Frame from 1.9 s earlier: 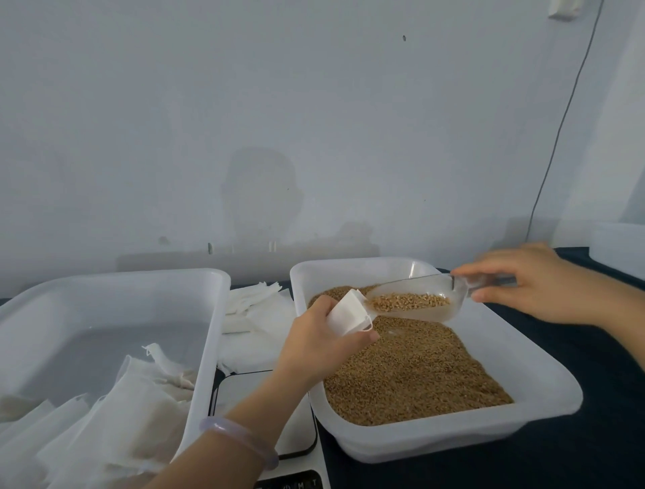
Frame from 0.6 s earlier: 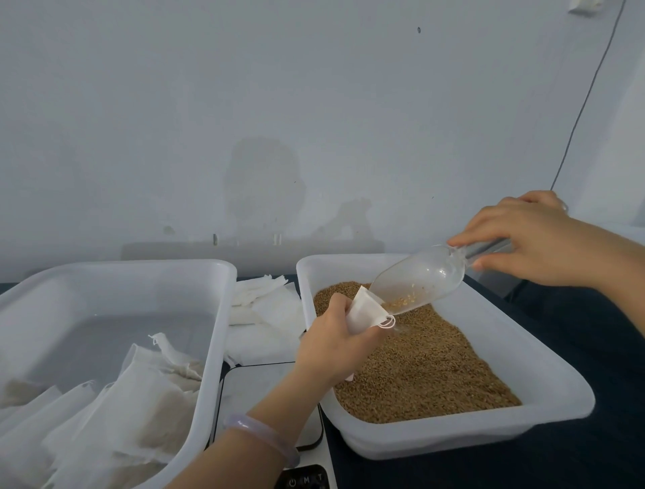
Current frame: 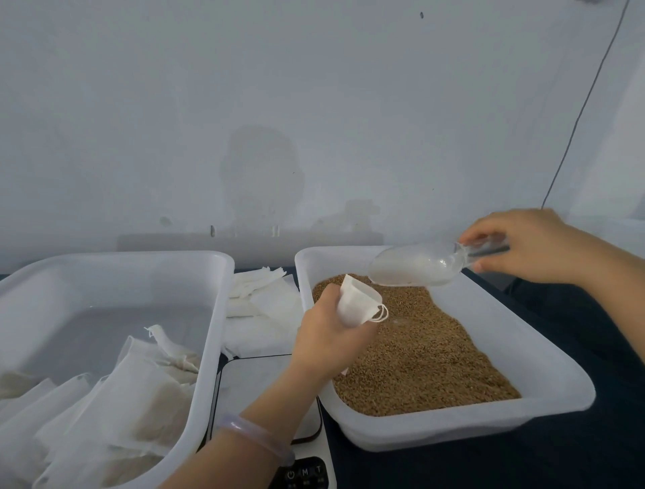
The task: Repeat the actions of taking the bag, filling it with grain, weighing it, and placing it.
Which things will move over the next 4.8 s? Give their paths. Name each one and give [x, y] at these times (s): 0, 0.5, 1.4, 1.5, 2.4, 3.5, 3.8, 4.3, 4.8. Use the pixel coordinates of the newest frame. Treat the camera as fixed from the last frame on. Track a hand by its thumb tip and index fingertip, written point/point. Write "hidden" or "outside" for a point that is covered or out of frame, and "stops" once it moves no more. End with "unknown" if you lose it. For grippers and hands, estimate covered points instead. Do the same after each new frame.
clear plastic scoop: [423, 265] [385, 365] [433, 286] [431, 287] [423, 292] [382, 379] stops
white drawstring filter bag: [357, 305] [353, 305] [366, 317] [365, 318] [367, 319] [346, 309] [308, 320] [282, 311] [289, 304]
left hand: [376, 319]/[357, 304] [374, 315]/[354, 308] [384, 332]/[354, 323] [387, 331]/[353, 324] [392, 336]/[354, 327] [343, 274]/[369, 269] [316, 278]/[347, 268] [289, 319]/[289, 308] [297, 304]/[295, 310]
right hand: [462, 272]/[447, 251] [411, 362]/[397, 343] [477, 286]/[460, 266] [474, 283]/[455, 265] [463, 288]/[445, 270] [359, 307]/[336, 302] [320, 320]/[298, 315] [298, 307]/[283, 312] [264, 339]/[255, 311]

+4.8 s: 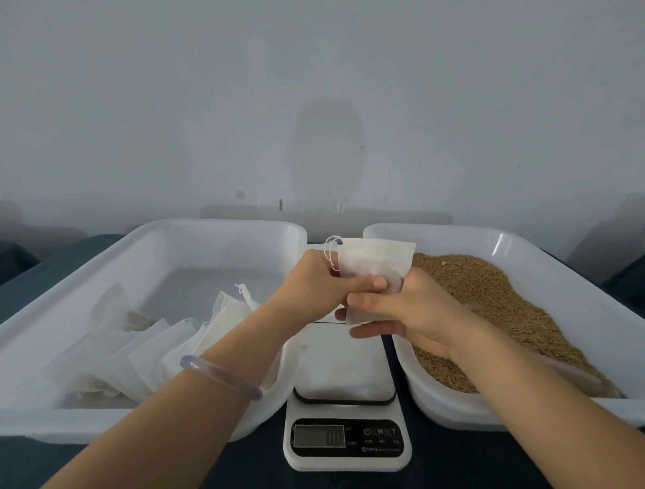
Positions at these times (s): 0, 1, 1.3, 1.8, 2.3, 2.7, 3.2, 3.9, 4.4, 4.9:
white drawstring filter bag: [375, 272] [492, 308] [490, 307] [460, 262] [355, 283] [347, 322] [344, 333] stops
left hand: [382, 272]/[378, 279] [347, 244]/[356, 263] [346, 245]/[356, 264] [378, 265]/[376, 256] [349, 263]/[320, 287] [338, 320]/[325, 318] [336, 325]/[332, 323] [343, 318]/[344, 305] [344, 311]/[345, 299] [343, 310]/[345, 301]
right hand: [353, 302]/[341, 276] [485, 339]/[484, 335] [472, 334]/[472, 328] [428, 289]/[416, 269] [352, 293]/[377, 306] [352, 315]/[382, 326] [350, 319]/[379, 330] [341, 347]/[342, 308] [337, 345]/[341, 300] [336, 340]/[342, 303]

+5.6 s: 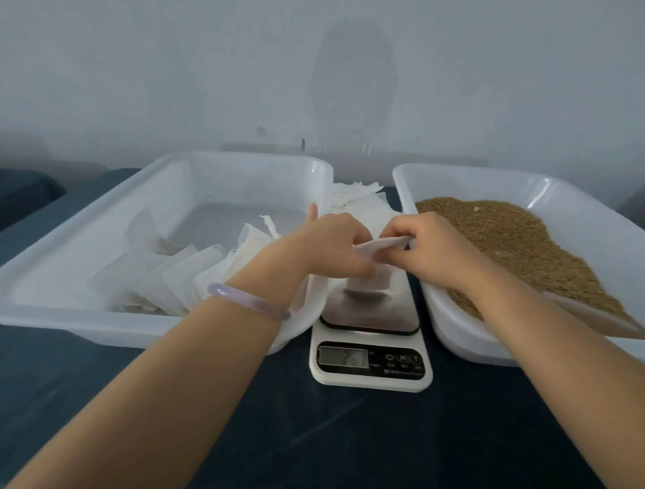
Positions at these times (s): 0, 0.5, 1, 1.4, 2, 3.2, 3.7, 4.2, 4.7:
white drawstring filter bag: [373, 264] [284, 239] [285, 309] [285, 309] [285, 309] [285, 309] [285, 309] hidden hidden
white drawstring filter bag: hidden hidden hidden hidden [373, 214] [406, 218] [390, 219] [384, 228] [391, 239]
left hand: [375, 257]/[364, 257] [279, 233]/[269, 241] [266, 235]/[248, 212] [352, 230]/[350, 230] [339, 221]/[342, 221] [399, 214]/[392, 202] [399, 190]/[387, 191] [404, 224]/[370, 219] [409, 238]/[380, 238]
right hand: [368, 250]/[378, 253] [369, 227]/[369, 228] [367, 232]/[372, 237] [371, 238]/[367, 236] [356, 248]/[362, 235] [414, 193]/[422, 186] [396, 207]/[394, 192] [401, 191]/[397, 216] [412, 212]/[404, 213]

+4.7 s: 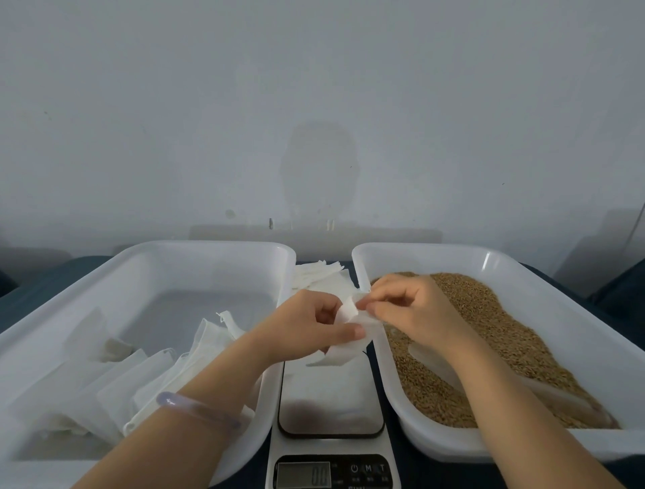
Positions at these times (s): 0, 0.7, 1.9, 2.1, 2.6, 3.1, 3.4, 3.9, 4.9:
clear plastic scoop: [443, 368] [443, 368] [443, 368] [443, 368] [499, 326] [494, 352] [472, 365] [472, 351] [473, 372]
white drawstring filter bag: [345, 335] [346, 345] [345, 329] [348, 324] stops
left hand: [363, 331]/[332, 337] [357, 357]/[315, 347] [356, 369]/[350, 351] [368, 362]/[359, 347] [375, 352]/[370, 340] [373, 350]/[364, 341] stops
right hand: [363, 306]/[355, 308] [356, 351]/[354, 340] [396, 301]/[391, 290] [494, 368]/[489, 346] [523, 359]/[532, 351] [517, 376]/[523, 369] [507, 402]/[495, 375] [510, 349]/[496, 334] [505, 362]/[489, 342]

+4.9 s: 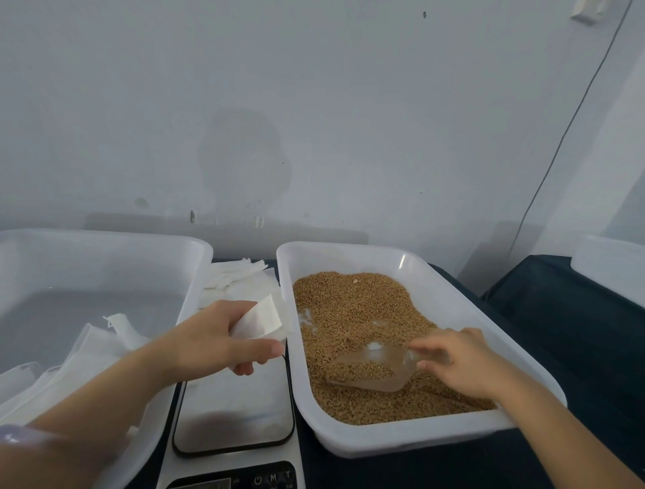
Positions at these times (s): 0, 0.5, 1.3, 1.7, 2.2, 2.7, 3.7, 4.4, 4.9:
clear plastic scoop: [378, 368] [378, 354] [414, 306] [417, 302] [412, 305] [409, 301] [402, 289] [402, 281] [374, 361]
white drawstring filter bag: [260, 322] [263, 315] [349, 309] [349, 310] [354, 326] [355, 323] [353, 323] [350, 323] [330, 321]
left hand: [282, 349]/[271, 345] [299, 348]/[286, 331] [375, 330]/[342, 318] [377, 330]/[350, 315] [380, 343]/[347, 320] [379, 339]/[343, 317] [383, 330]/[341, 313] [378, 316]/[342, 306] [346, 286]/[345, 311]
right hand: [411, 355]/[399, 338] [409, 351]/[399, 332] [441, 317]/[429, 296] [454, 297]/[440, 279] [447, 295]/[431, 277] [443, 282]/[423, 265] [437, 264]/[415, 245] [446, 268]/[432, 249] [402, 359]/[391, 341]

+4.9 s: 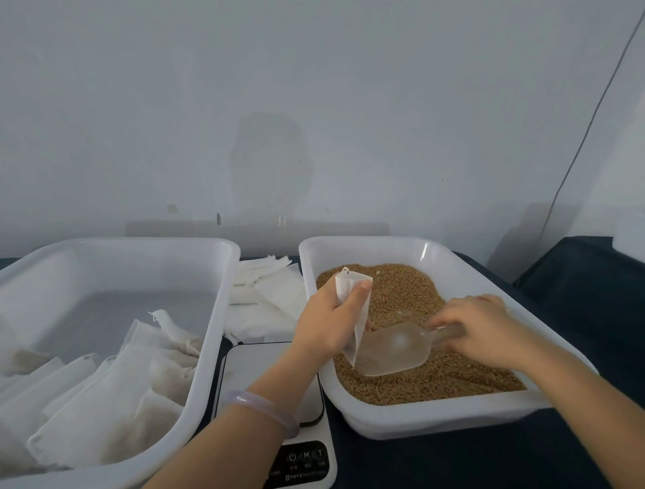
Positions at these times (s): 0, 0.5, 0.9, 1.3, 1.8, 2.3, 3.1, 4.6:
clear plastic scoop: [398, 348] [412, 333] [425, 270] [417, 261] [430, 271] [396, 351] [430, 378] [430, 378]
white drawstring filter bag: [353, 311] [354, 308] [363, 304] [364, 303] [366, 303] [337, 291] [273, 336] [268, 352]
left hand: [367, 276]/[367, 300] [379, 281]/[365, 301] [398, 320]/[371, 303] [400, 318]/[371, 295] [396, 313]/[362, 292] [352, 268]/[356, 299] [266, 342]/[261, 341] [264, 361]/[266, 344]
right hand: [426, 346]/[415, 329] [452, 331]/[436, 311] [480, 270]/[462, 249] [470, 249]/[447, 234] [476, 267]/[460, 248] [399, 345]/[401, 324] [259, 364]/[282, 345] [265, 370]/[265, 329]

